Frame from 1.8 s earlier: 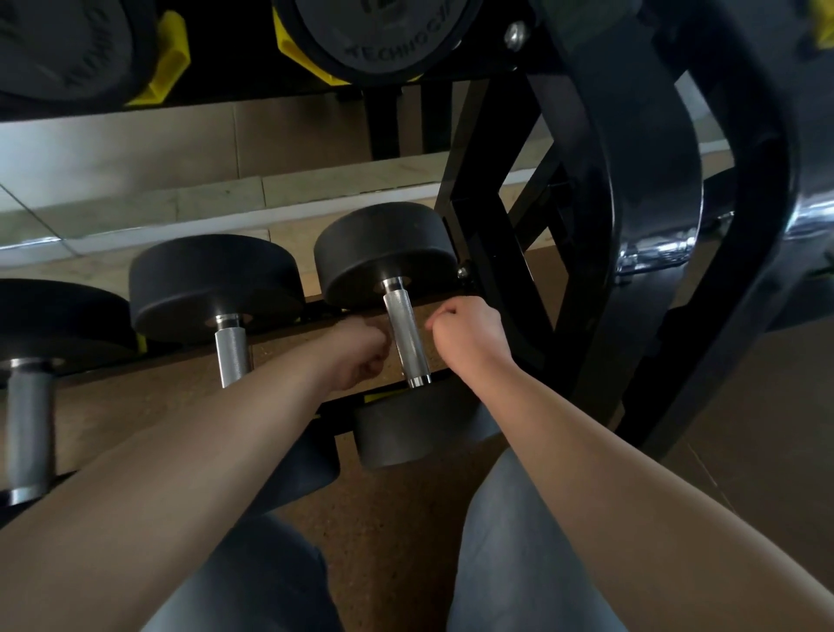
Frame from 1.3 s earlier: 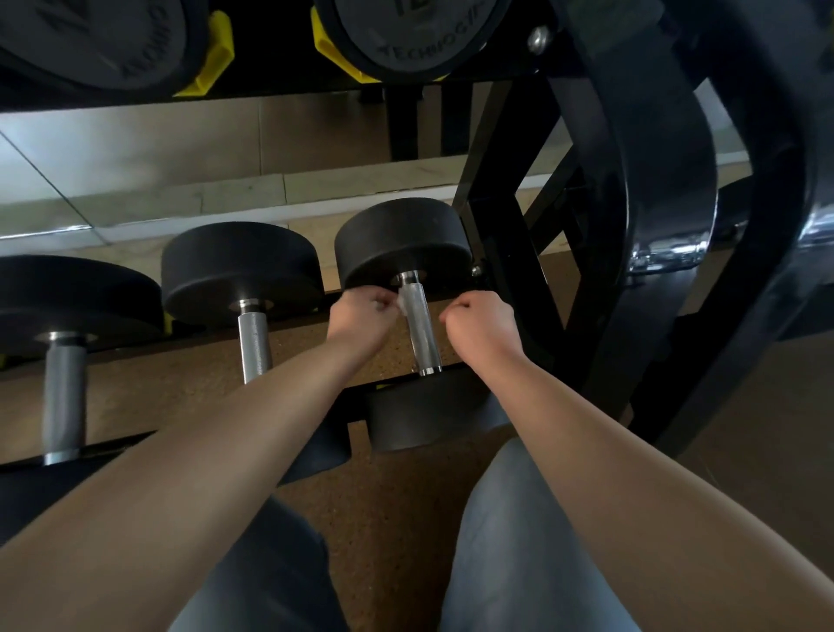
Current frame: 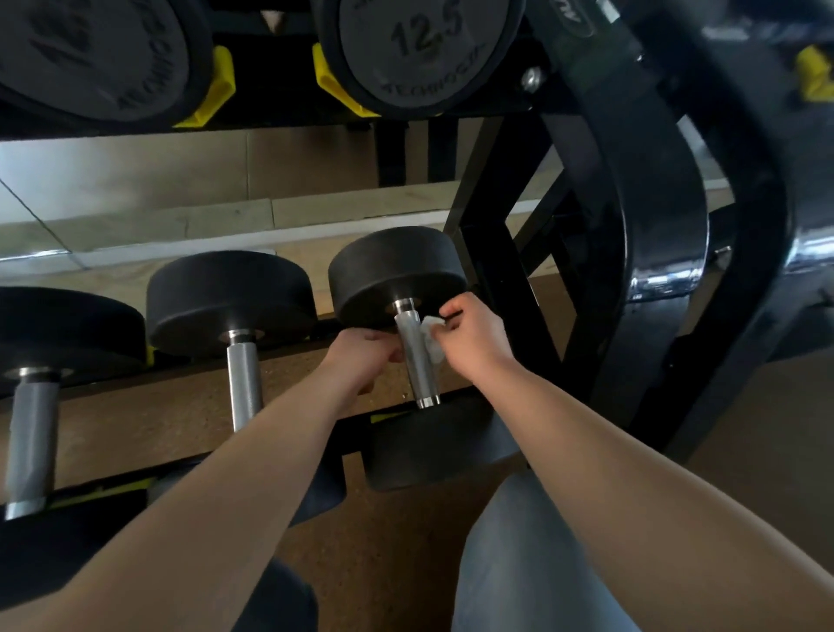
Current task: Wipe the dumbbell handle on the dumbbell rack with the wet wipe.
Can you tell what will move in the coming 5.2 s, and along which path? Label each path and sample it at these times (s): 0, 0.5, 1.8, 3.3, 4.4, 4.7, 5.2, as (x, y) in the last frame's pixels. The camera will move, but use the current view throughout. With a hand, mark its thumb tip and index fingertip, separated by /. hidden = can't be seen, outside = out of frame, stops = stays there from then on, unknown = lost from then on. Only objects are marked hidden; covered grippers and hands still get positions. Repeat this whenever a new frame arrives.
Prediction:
small white wet wipe: (433, 335) (422, 317) (431, 352) hidden (410, 350) (437, 360) (434, 370)
left hand: (401, 330)/(407, 338) (412, 341)/(409, 340) (411, 342)/(409, 339) stops
right hand: (431, 320)/(436, 307) (421, 313)/(418, 306) (427, 359)/(423, 359) (438, 391)/(421, 394) (411, 330)/(413, 329) (438, 374)/(438, 378) (432, 367)/(428, 368)

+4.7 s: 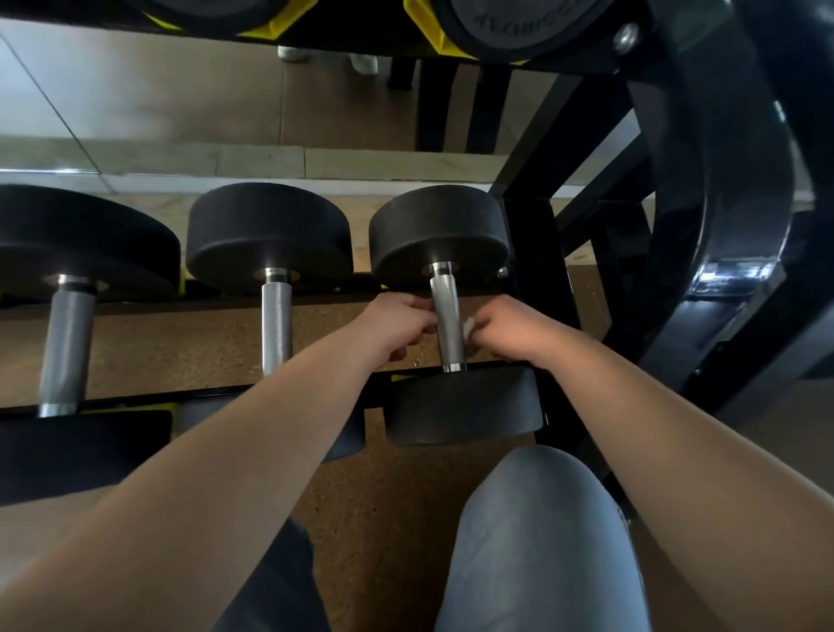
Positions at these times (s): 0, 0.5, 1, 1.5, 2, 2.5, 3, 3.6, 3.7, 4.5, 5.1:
small white wet wipe: (468, 328) (464, 338) (432, 294) (426, 306) (420, 319) (413, 331) (265, 320) (278, 351) (282, 323) (273, 328) (269, 373)
left hand: (437, 312)/(444, 303) (441, 308)/(439, 313) (436, 289)/(431, 279) (435, 319)/(437, 324) (424, 316)/(445, 312) (405, 324)/(414, 327) (257, 309)/(266, 310) (258, 340)/(266, 325) (264, 345)/(277, 333) (275, 355)/(274, 333) (257, 348)/(271, 330)
right hand: (467, 342)/(466, 346) (462, 334)/(459, 335) (469, 299)/(457, 288) (469, 303)/(458, 304) (471, 307)/(459, 312) (446, 307)/(435, 300) (272, 307)/(273, 291) (283, 346)/(274, 337) (287, 323)/(275, 311) (280, 323)/(267, 316) (275, 365)/(261, 363)

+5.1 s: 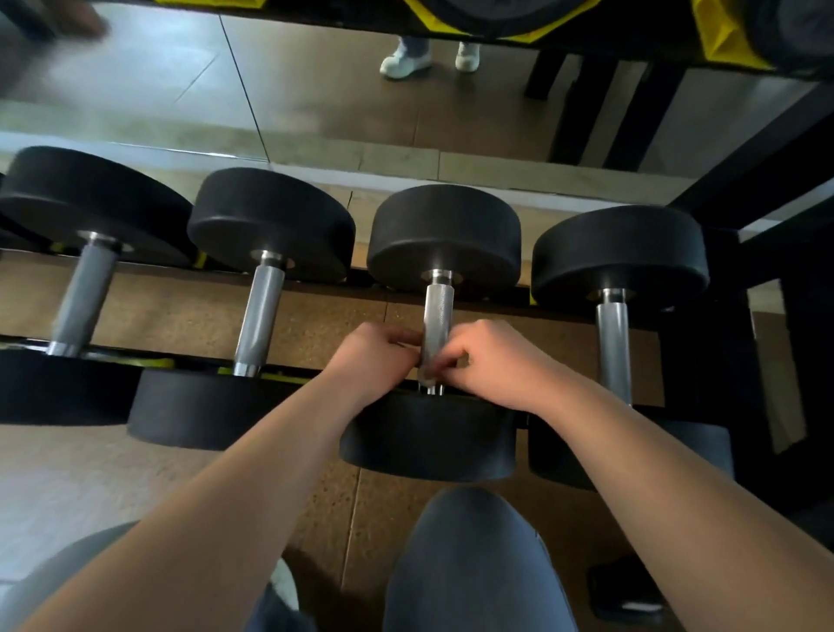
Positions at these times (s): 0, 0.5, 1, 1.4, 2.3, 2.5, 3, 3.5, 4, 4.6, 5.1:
small white wet wipe: (429, 375) (432, 371) (452, 367) (447, 336) hidden hidden (446, 350) (429, 354) (415, 342) (418, 334) (427, 326)
left hand: (420, 349)/(432, 333) (421, 340)/(427, 323) (425, 338)/(425, 320) (419, 337)/(424, 322) (410, 331)/(425, 320) (411, 330)/(424, 319) (419, 333)/(425, 322) (419, 333)/(425, 319) (387, 334)/(413, 318) (412, 316)/(424, 315) (421, 316)/(423, 307)
right hand: (436, 369)/(421, 364) (439, 370)/(429, 363) (451, 372)/(446, 379) (445, 340)/(439, 345) (467, 366)/(438, 359) (472, 355)/(449, 346) (440, 327)/(442, 336) (423, 347)/(430, 343) (419, 340)/(413, 334) (426, 327)/(413, 331) (439, 304)/(435, 294)

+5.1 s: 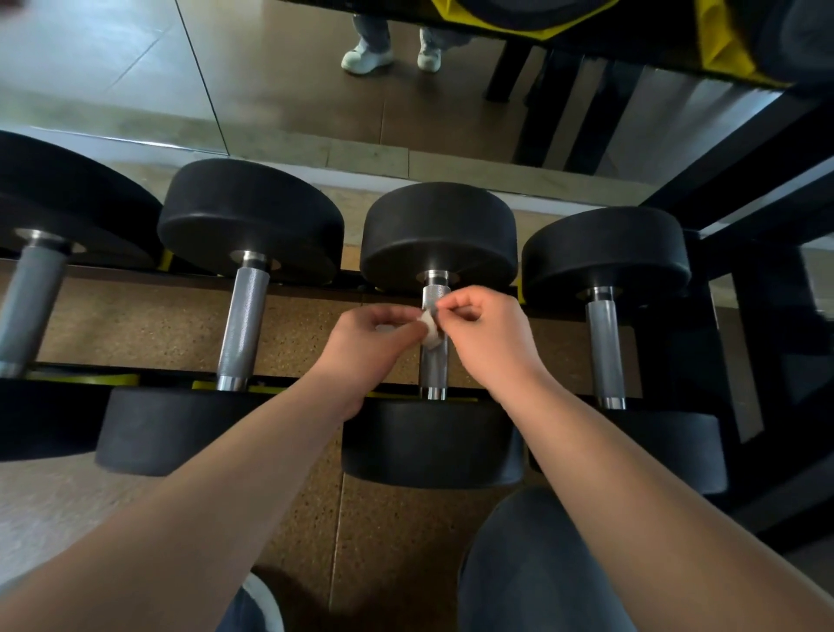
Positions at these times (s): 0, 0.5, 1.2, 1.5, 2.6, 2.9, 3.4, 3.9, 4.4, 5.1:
small white wet wipe: (429, 328) (426, 368) (421, 329) (419, 313) (421, 300) (422, 297) (442, 323) (444, 309) (443, 359) (460, 298)
left hand: (424, 318)/(425, 309) (423, 367)/(421, 364) (424, 372)/(425, 373) (424, 316)/(433, 320) (416, 369)/(423, 377) (419, 291)/(419, 293) (447, 325)/(432, 338) (456, 312)/(442, 322) (451, 355)/(432, 360) (437, 332)/(422, 323)
right hand: (441, 306)/(436, 295) (449, 315)/(454, 284) (441, 319)/(435, 306) (444, 317)/(434, 300) (460, 315)/(456, 304) (466, 315)/(457, 305) (464, 314)/(457, 309) (465, 311)/(456, 309) (465, 307)/(452, 299) (462, 296)/(462, 289)

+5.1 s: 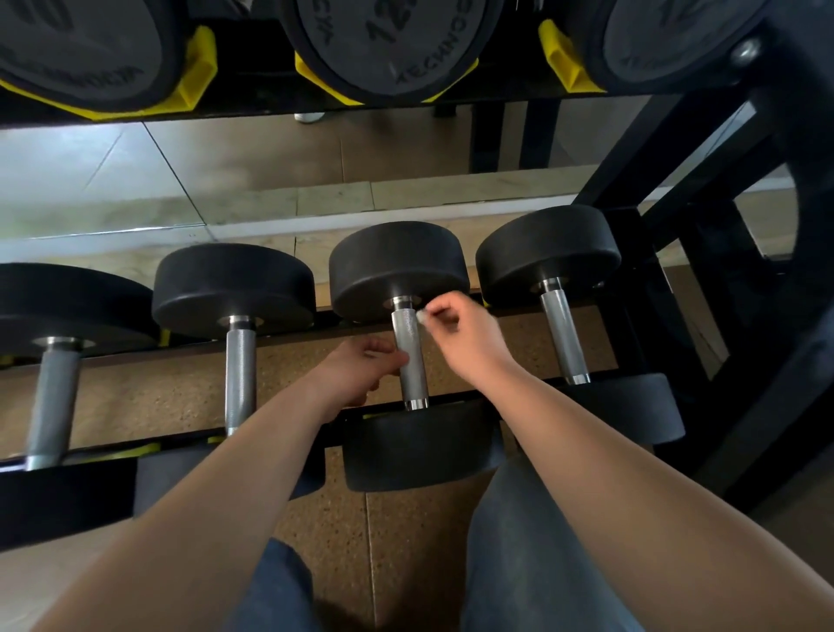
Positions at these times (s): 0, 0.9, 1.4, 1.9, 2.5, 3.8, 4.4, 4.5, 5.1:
small white wet wipe: (422, 317) (423, 330) (424, 332) (420, 373) (409, 369) (226, 413) (247, 407) (249, 370) (247, 365)
left hand: (409, 350)/(396, 345) (408, 354)/(401, 350) (408, 355)/(400, 353) (406, 357)/(401, 354) (407, 354)/(402, 353) (207, 380)/(224, 376) (213, 360)/(227, 361) (219, 359)/(229, 366) (230, 367)/(236, 376)
right hand: (423, 315)/(423, 308) (422, 325)/(411, 329) (423, 337)/(414, 327) (398, 368)/(404, 358) (406, 371)/(405, 366) (231, 413)/(220, 404) (247, 401)/(241, 388) (243, 366)/(240, 352) (248, 367)/(231, 359)

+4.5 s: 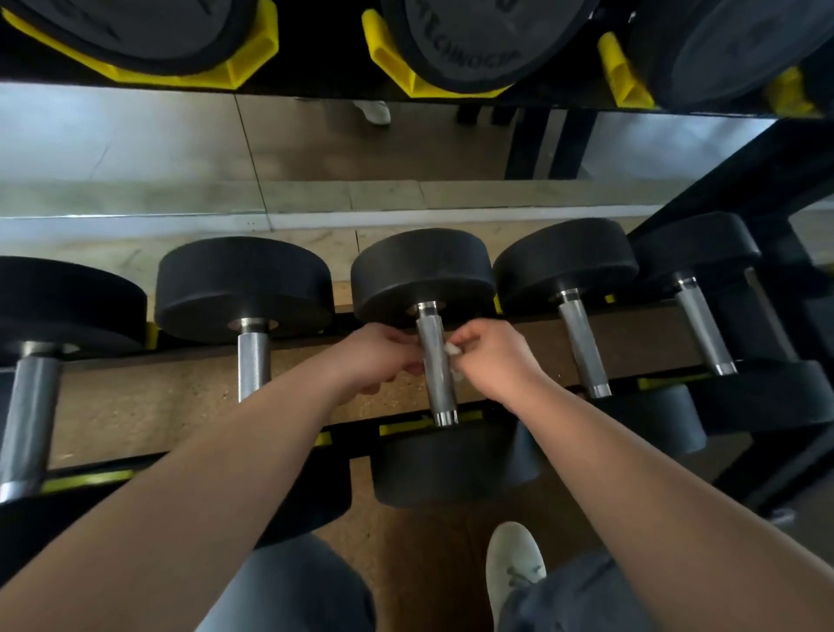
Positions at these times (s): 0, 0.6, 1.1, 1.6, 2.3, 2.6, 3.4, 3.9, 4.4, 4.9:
small white wet wipe: (453, 354) (448, 350) (447, 348) (457, 367) (421, 328) (425, 333) (433, 344) (428, 378) (423, 412) hidden
left hand: (427, 344)/(427, 351) (422, 352)/(423, 362) (416, 350)/(424, 357) (419, 352)/(425, 360) (419, 346)/(423, 359) (415, 343)/(424, 352) (444, 364)/(437, 334) (424, 390)/(418, 403) (418, 401)/(424, 412) (417, 409)/(446, 396)
right hand: (447, 351)/(442, 337) (445, 352)/(434, 344) (451, 352)/(439, 347) (447, 352)/(446, 348) (423, 333)/(422, 328) (448, 414)/(442, 408) (440, 324)/(433, 320) (445, 324)/(434, 319) (446, 330)/(436, 329) (462, 334)/(445, 333)

